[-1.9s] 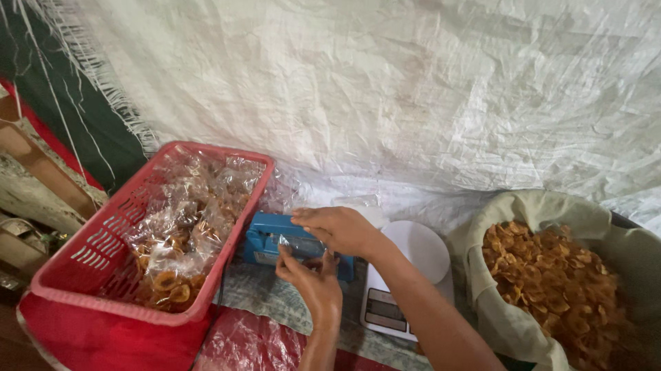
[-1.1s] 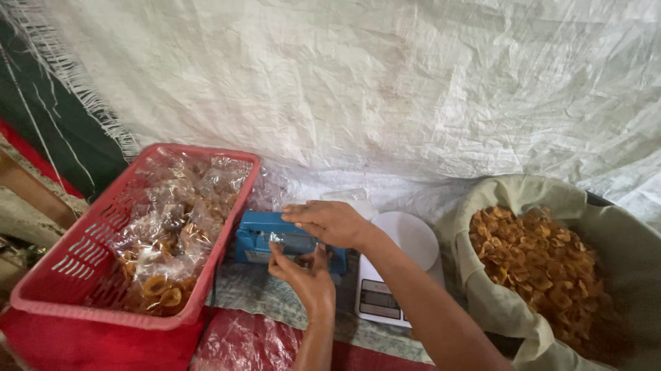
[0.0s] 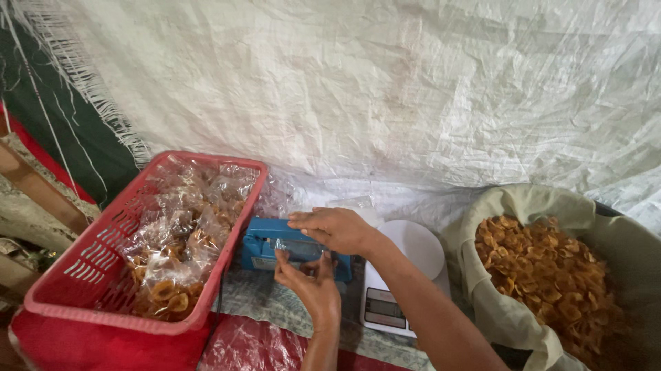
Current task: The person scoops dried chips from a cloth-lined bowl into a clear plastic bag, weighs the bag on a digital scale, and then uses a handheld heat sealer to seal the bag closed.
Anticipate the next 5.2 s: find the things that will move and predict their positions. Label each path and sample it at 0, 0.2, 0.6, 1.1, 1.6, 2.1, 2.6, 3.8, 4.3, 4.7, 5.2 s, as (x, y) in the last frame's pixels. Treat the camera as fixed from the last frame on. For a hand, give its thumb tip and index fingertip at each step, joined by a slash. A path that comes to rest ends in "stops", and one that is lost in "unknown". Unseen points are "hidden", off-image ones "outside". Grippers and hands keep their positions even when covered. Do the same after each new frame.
left hand: (326, 256)/(277, 248) (326, 256)/(276, 249) (325, 256)/(276, 244) (312, 252)/(298, 241) (315, 256)/(284, 242) stops

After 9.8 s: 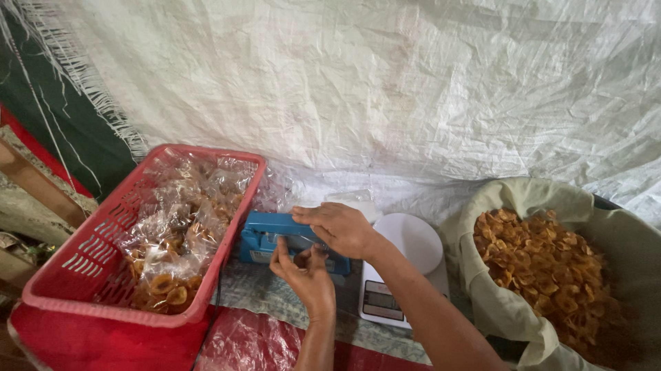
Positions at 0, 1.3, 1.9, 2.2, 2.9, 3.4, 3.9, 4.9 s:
clear plastic bag of chips: (302, 255) (302, 255) (302, 254) (301, 256) (301, 255) (301, 251) (381, 237) (408, 191)
left hand: (318, 247)/(281, 236) (317, 248)/(281, 237) (317, 248)/(281, 237) (316, 248)/(280, 237) (314, 250)/(278, 240) (314, 246)/(279, 234) (387, 247)/(389, 213) (398, 182)/(401, 179)
right hand: (312, 229)/(296, 220) (313, 229)/(296, 220) (312, 229)/(295, 219) (311, 230)/(295, 221) (310, 231)/(292, 220) (322, 178)/(311, 157) (413, 250)/(371, 200) (405, 189)/(400, 183)

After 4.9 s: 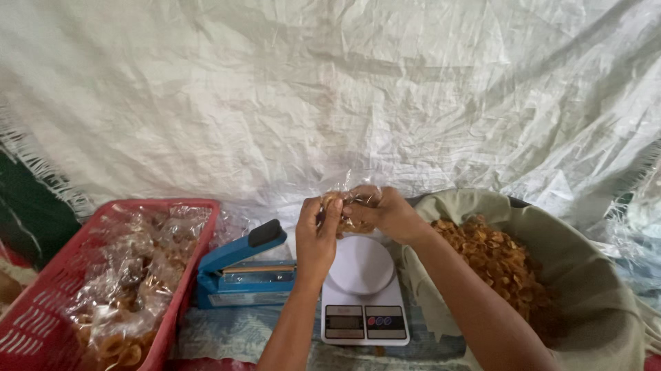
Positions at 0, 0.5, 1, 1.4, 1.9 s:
clear plastic bag of chips: (349, 210) (336, 212) (334, 215) (330, 217) (327, 219)
left hand: (338, 203)/(342, 201) (325, 204)/(324, 196) (323, 204)/(327, 203) (322, 207)/(322, 209) (322, 208)/(322, 208)
right hand: (347, 209)/(343, 205) (335, 203)/(333, 203) (333, 204)/(328, 209) (331, 213)/(328, 211) (335, 208)/(330, 211)

